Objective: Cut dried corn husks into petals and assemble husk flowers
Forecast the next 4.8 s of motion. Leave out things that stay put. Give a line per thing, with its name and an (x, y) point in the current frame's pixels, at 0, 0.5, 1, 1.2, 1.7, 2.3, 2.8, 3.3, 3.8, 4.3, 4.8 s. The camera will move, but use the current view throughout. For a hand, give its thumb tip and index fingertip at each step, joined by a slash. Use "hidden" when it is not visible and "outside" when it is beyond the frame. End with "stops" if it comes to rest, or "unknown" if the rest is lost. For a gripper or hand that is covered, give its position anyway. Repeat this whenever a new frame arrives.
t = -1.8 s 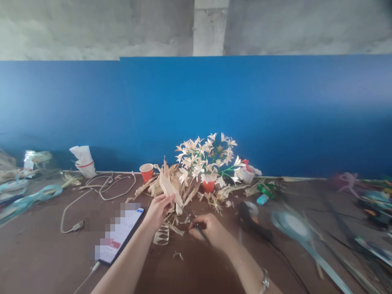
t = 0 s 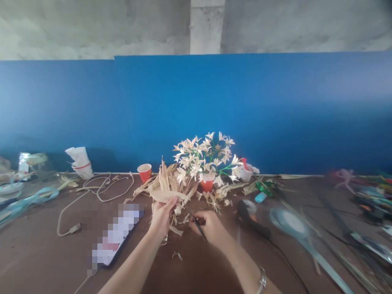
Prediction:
pale dried corn husk bundle: (168, 196) (164, 194) (167, 187) (167, 187) (170, 187) (169, 187) (162, 185) (163, 189) stops
black-handled scissors: (197, 222) (196, 223) (195, 221) (195, 220) (194, 220) (195, 225) (195, 224) (210, 212) (208, 214) (208, 216) (209, 218)
small husk petal: hidden hidden hidden hidden hidden hidden hidden (174, 196) (183, 202) (185, 204) (187, 206)
left hand: (178, 197)/(177, 199) (175, 197)/(173, 198) (172, 195)/(170, 196) (174, 195)/(172, 196) (178, 198)/(177, 197) (177, 207)/(177, 198) (173, 202)/(168, 193) (179, 204)/(176, 189) (186, 205)/(184, 201) (187, 206)/(184, 202) (189, 207)/(187, 203)
right hand: (190, 227)/(191, 229) (189, 228)/(190, 231) (189, 228)/(191, 232) (189, 230)/(192, 234) (189, 227)/(192, 233) (187, 230)/(191, 236) (187, 230)/(188, 228) (209, 215)/(211, 214) (208, 223)/(211, 214) (207, 224)/(207, 214) (210, 229)/(209, 216)

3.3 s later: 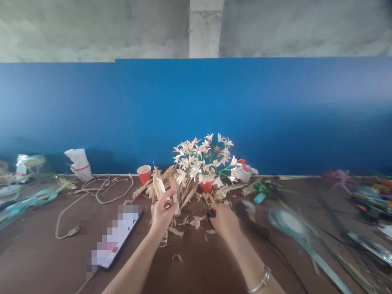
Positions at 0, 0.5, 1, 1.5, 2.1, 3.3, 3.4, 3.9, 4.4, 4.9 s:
black-handled scissors: (209, 213) (208, 215) (207, 217) (208, 219) hidden hidden hidden (209, 221) stops
small husk petal: (174, 197) (182, 203) (185, 205) (187, 207) (195, 209) (187, 210) (190, 209) (191, 216) hidden hidden
left hand: (178, 205)/(176, 190) (185, 206)/(184, 202) (186, 207)/(183, 203) (189, 208)/(186, 204) (193, 218)/(195, 207) (186, 214)/(187, 213) (188, 215)/(191, 209) (189, 216)/(188, 222) (195, 227)/(201, 224) (204, 233)/(204, 237)
right hand: (208, 216)/(210, 215) (208, 224)/(211, 215) (206, 225)/(207, 215) (210, 230)/(209, 217) (198, 214)/(198, 219) (201, 213)/(199, 216) (201, 214)/(197, 216) (213, 215)/(212, 218) (212, 222)/(209, 218) (212, 224)/(208, 216)

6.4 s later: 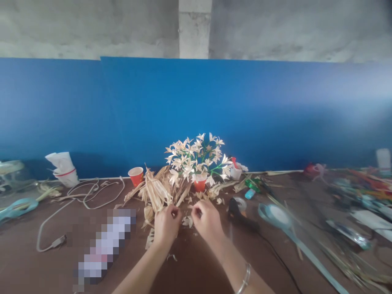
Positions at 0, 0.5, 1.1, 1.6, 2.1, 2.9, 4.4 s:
small husk petal: (178, 211) (187, 214) (187, 214) (170, 201) (169, 203) (165, 205) (166, 206)
left hand: (178, 211)/(180, 214) (184, 215)/(185, 220) (181, 213)/(181, 220) (169, 203)/(172, 204) unknown
right hand: (197, 209)/(195, 214) (192, 215)/(191, 219) (197, 214)/(196, 216) (196, 212)/(193, 215) (176, 233)/(177, 233) (249, 219)/(244, 215) (249, 219)/(249, 215)

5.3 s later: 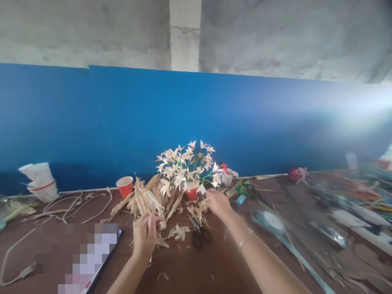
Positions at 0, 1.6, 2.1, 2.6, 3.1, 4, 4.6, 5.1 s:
greenish corn husk bundle: (206, 201) (181, 230) (171, 233) (186, 230) (191, 239) (193, 239) (223, 219) (215, 192)
thin husk strip: hidden hidden hidden hidden (179, 222) (178, 220) (154, 233) (175, 234)
left hand: (153, 215)/(163, 221) (171, 217)/(185, 216) (168, 216)/(176, 210) (185, 227)/(186, 222) (184, 230)/(179, 235) (175, 223)/(175, 227) (154, 213)/(151, 217) (174, 221)/(171, 229)
right hand: (212, 200)/(207, 199) (194, 238)/(178, 233) (183, 262)/(168, 257) (180, 238)/(179, 230) (184, 237)/(180, 233) (196, 219)/(194, 227) (220, 203)/(229, 213) (217, 186)/(217, 184)

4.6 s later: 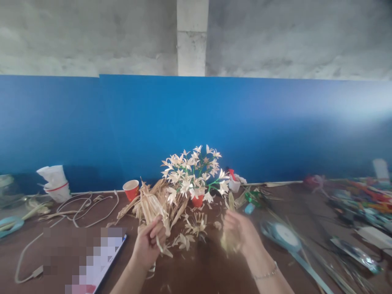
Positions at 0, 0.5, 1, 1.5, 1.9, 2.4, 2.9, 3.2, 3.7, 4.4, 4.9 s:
greenish corn husk bundle: (230, 231) (221, 200) (226, 203) stops
thin husk strip: (158, 240) (179, 243) (186, 247) (187, 246) (185, 224) (199, 248) (189, 244) (188, 245) (222, 221) hidden hidden
left hand: (159, 219)/(156, 223) (178, 230)/(176, 237) (187, 242)/(182, 250) (189, 246)/(183, 256) (169, 224)/(169, 228) (168, 223)/(163, 231) (192, 248)/(188, 252) (191, 248)/(187, 255) (178, 229)/(176, 234) (174, 224)/(172, 229) (173, 223)/(172, 230)
right hand: (227, 212)/(237, 223) (224, 193)/(224, 191) (186, 249)/(189, 247) (189, 255)/(188, 253) (209, 231)/(211, 231) (198, 248)/(200, 244) (189, 239)/(192, 240) (188, 236)/(191, 245) (210, 221)/(210, 227) (225, 205)/(224, 203) (268, 205)/(259, 202)

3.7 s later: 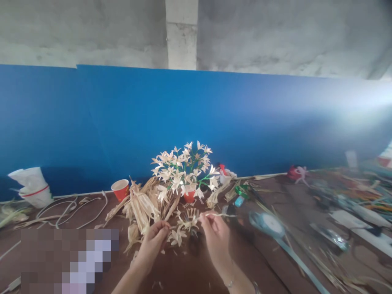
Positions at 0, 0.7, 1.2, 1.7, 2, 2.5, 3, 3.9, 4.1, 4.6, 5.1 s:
long green husk leaf: hidden hidden (253, 193) (227, 184) (180, 215) (162, 212) (149, 203) (176, 225) (170, 232) (170, 240) (173, 242)
left hand: (170, 225)/(169, 230) (166, 221)/(164, 226) (165, 220)/(165, 227) (174, 223)/(174, 222) (190, 228)/(188, 230) (165, 223)/(166, 227) (157, 221)/(155, 223) (177, 233)/(175, 239) (175, 232)/(173, 232) (175, 233)/(170, 236) (174, 233)/(173, 239)
right hand: (202, 216)/(201, 221) (216, 199)/(215, 197) (256, 196)/(248, 194) (225, 191)/(229, 182) (183, 221)/(185, 214) (245, 193)/(248, 190) (217, 261)/(211, 260) (177, 228)/(176, 231) (171, 237)/(173, 239) (172, 238)/(172, 246) (178, 236)/(178, 245)

